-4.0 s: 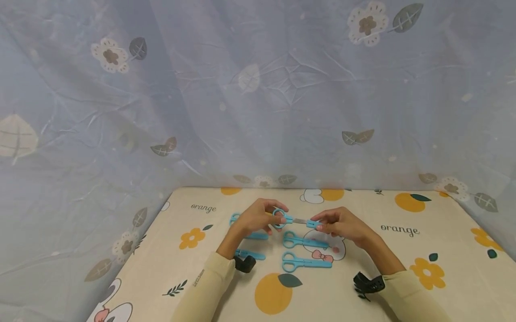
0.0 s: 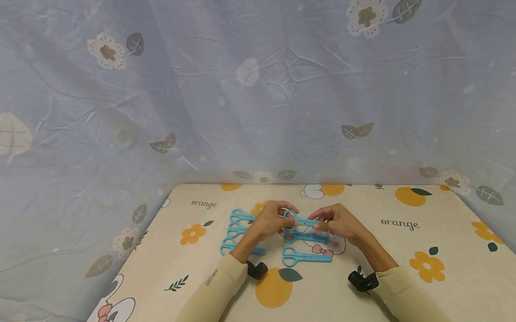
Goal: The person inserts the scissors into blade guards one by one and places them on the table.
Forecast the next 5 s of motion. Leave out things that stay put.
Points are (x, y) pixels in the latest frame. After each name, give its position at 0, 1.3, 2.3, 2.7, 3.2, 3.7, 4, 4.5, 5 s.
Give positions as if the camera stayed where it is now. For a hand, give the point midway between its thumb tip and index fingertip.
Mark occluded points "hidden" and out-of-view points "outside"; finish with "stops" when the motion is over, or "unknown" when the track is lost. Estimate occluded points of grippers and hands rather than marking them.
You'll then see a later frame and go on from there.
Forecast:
left hand: (297, 217) (300, 219) (299, 220) (299, 218) (295, 214) (291, 211) (287, 210) stops

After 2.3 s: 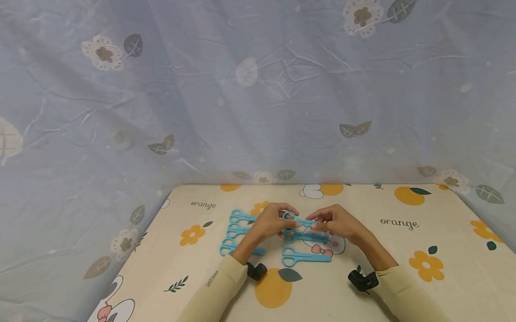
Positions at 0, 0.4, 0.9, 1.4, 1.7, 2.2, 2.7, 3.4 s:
left hand: (298, 220) (297, 218) (294, 214) (289, 211) (286, 210) (282, 210) stops

